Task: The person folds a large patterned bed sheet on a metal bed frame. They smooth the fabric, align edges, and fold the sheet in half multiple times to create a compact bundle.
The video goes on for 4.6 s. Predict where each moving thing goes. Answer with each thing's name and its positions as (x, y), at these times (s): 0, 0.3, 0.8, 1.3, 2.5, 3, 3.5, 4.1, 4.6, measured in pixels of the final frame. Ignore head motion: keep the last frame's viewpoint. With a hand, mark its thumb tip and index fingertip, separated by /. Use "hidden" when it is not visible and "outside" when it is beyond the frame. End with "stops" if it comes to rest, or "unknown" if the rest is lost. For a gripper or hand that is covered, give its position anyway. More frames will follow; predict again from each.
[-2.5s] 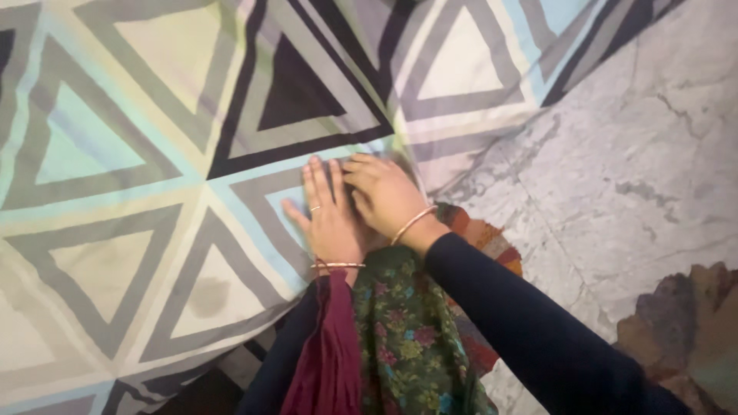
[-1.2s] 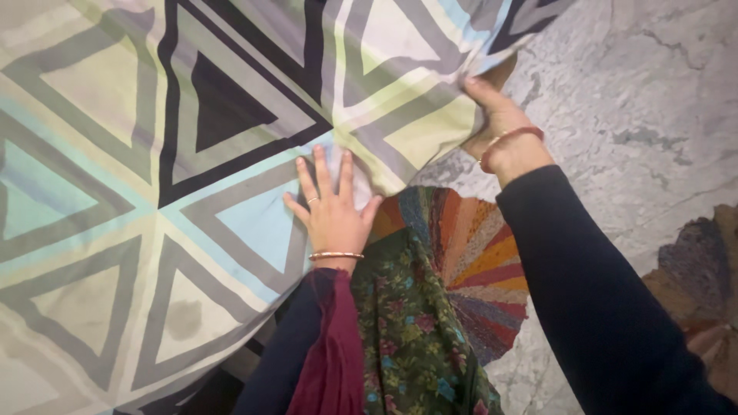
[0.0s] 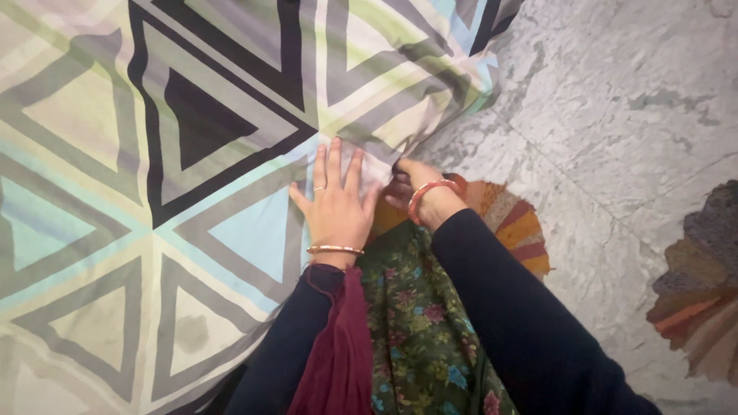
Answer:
triangle-patterned bed sheet: (196, 167) (199, 175) (202, 178) (203, 178) (186, 173) (203, 159) (229, 138) (215, 154) (217, 144)
left hand: (379, 187)/(359, 150) (368, 193)/(357, 152) (368, 190)/(354, 157) (349, 176)/(343, 162) (357, 183)/(349, 139) (369, 137)/(387, 94) (377, 125)/(402, 80) (374, 133)/(390, 88) (377, 134)/(388, 89)
right hand: (399, 160)/(396, 166) (408, 162)/(411, 165) (411, 163)/(416, 158) (394, 166)/(382, 170) (407, 111)/(366, 127) (440, 118)/(428, 129) (470, 120)/(466, 121) (457, 126)/(450, 126) (447, 95)/(413, 105)

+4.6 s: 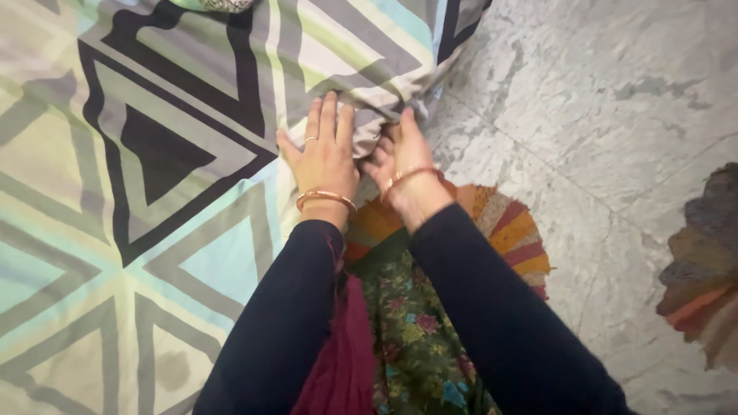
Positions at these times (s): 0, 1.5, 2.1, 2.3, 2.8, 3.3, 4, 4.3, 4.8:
triangle-patterned bed sheet: (173, 179) (161, 82) (188, 11) outside (260, 8) outside outside outside outside
pink, black and blue striped shawl: (213, 5) (213, 5) (213, 5) (213, 5) outside outside stops
left hand: (342, 153)/(347, 108) (372, 38)/(360, 16) outside outside outside outside outside outside outside
right hand: (410, 109)/(380, 119) (447, 14)/(462, 8) outside outside outside outside outside outside outside

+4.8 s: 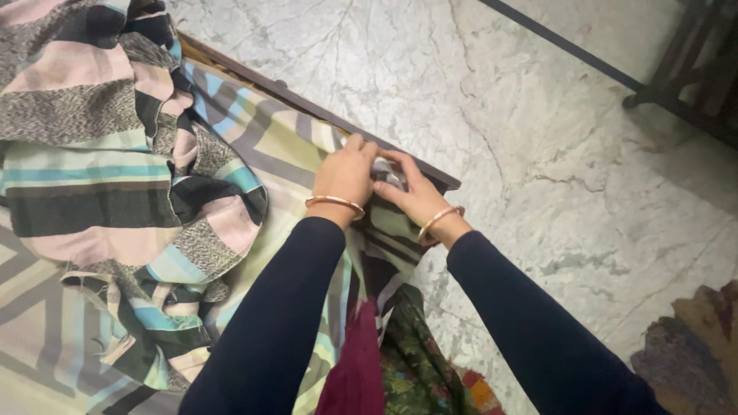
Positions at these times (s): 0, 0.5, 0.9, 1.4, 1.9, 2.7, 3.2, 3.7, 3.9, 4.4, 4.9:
triangle-patterned bed sheet: (283, 202) (284, 211) (282, 210) (285, 215) (289, 219) (283, 228) (293, 222) (284, 226) (280, 230) (277, 233) (272, 263)
left hand: (365, 173)/(370, 157) (363, 144)/(367, 131) (349, 133)/(341, 118) (387, 148)/(394, 127) (413, 172)/(408, 153) (419, 212)/(421, 187) (421, 202)/(413, 191) (423, 191)/(413, 189) (419, 185)/(408, 183) (419, 182)/(409, 177) (408, 221)/(413, 199)
right hand: (378, 187)/(382, 163) (438, 181)/(439, 175) (447, 180)/(453, 176) (438, 186)/(444, 179) (448, 196)/(459, 183) (443, 204)/(460, 194) (447, 206)/(456, 190) (434, 204)/(432, 198) (433, 196)/(421, 191) (423, 170)/(404, 170) (430, 205)/(426, 205)

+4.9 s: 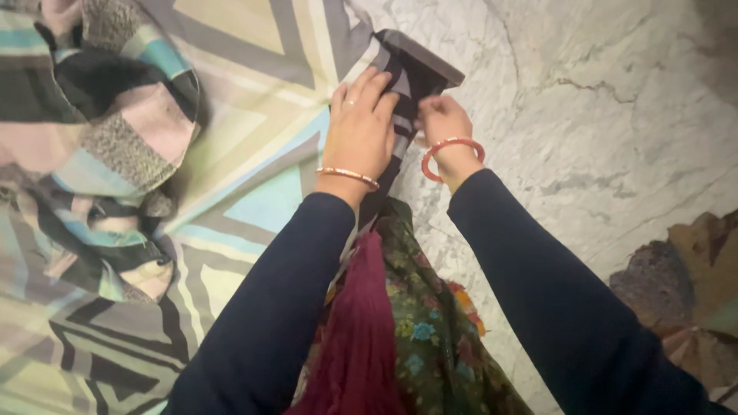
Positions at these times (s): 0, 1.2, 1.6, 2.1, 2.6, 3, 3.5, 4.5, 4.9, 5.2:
triangle-patterned bed sheet: (213, 173) (200, 315) (199, 357) (218, 342) (237, 312) (232, 317) (226, 326) (222, 327) (215, 325) (219, 315)
left hand: (386, 125)/(395, 94) (335, 265)/(326, 251) (318, 309)/(308, 301) (324, 318)/(319, 311) (322, 305)/(326, 293) (299, 326)/(310, 298) (266, 336)/(301, 292) (243, 357)/(278, 294) (251, 345)/(284, 294) (278, 326)/(309, 287)
right hand: (421, 105)/(416, 105) (365, 198)/(373, 200) (344, 259)/(348, 259) (363, 251)/(368, 250) (378, 229)/(387, 234) (333, 279)/(333, 280) (322, 271)/(326, 279) (306, 278)/(304, 276) (305, 276)/(302, 272) (343, 247)/(344, 251)

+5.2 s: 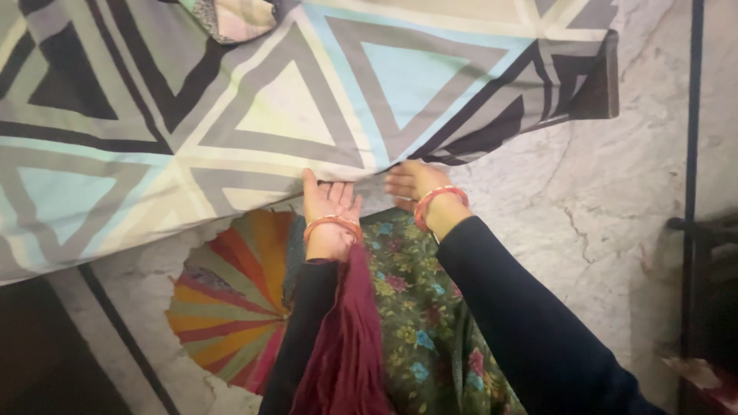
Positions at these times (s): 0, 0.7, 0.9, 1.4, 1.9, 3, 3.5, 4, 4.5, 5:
triangle-patterned bed sheet: (248, 115) (278, 100) (287, 96) (303, 101) (293, 95) (283, 92) (323, 49) outside outside outside
left hand: (303, 171)/(334, 173) (338, 131)/(372, 148) (341, 139)/(367, 144) (341, 132)/(362, 122) (374, 130)/(399, 148) (281, 110)/(237, 86) (467, 67)/(439, 17) (553, 48)/outside (562, 31)/outside outside
right hand: (409, 160)/(397, 167) (468, 142)/(448, 147) (470, 133)/(445, 145) (504, 103)/(458, 121) (501, 106)/(470, 130) (349, 123)/(334, 90) (484, 52)/(488, 2) outside (565, 11)/outside outside

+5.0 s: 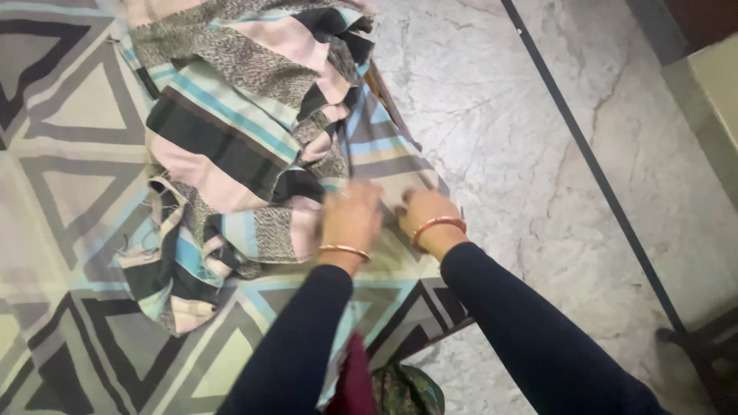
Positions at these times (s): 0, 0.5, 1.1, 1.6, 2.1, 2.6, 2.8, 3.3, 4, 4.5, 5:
triangle-patterned bed sheet: (219, 277) (187, 249) (187, 249) (187, 249) (261, 277) (261, 276) (284, 255) (319, 224) (315, 229) (315, 216) (335, 228)
pink, black and blue striped shawl: (242, 138) (237, 113) outside (122, 160) (165, 195) stops
left hand: (376, 219)/(374, 187) (272, 148)/(256, 142) outside (309, 156)/(294, 145) (397, 185)/(384, 178) (432, 179)/(396, 176) (444, 172)/(403, 174) (449, 165)/(441, 168) (463, 183)/(432, 180) (452, 173)/(425, 183) (433, 180)/(426, 186)
right hand: (398, 212)/(404, 200) (302, 175)/(325, 138) outside (323, 142)/(327, 121) (393, 153)/(405, 159) (386, 115)/(377, 131) (380, 100)/(377, 116) (411, 111)/(414, 109) (396, 52)/(399, 46) (391, 52)/(391, 48) (401, 103)/(388, 95)

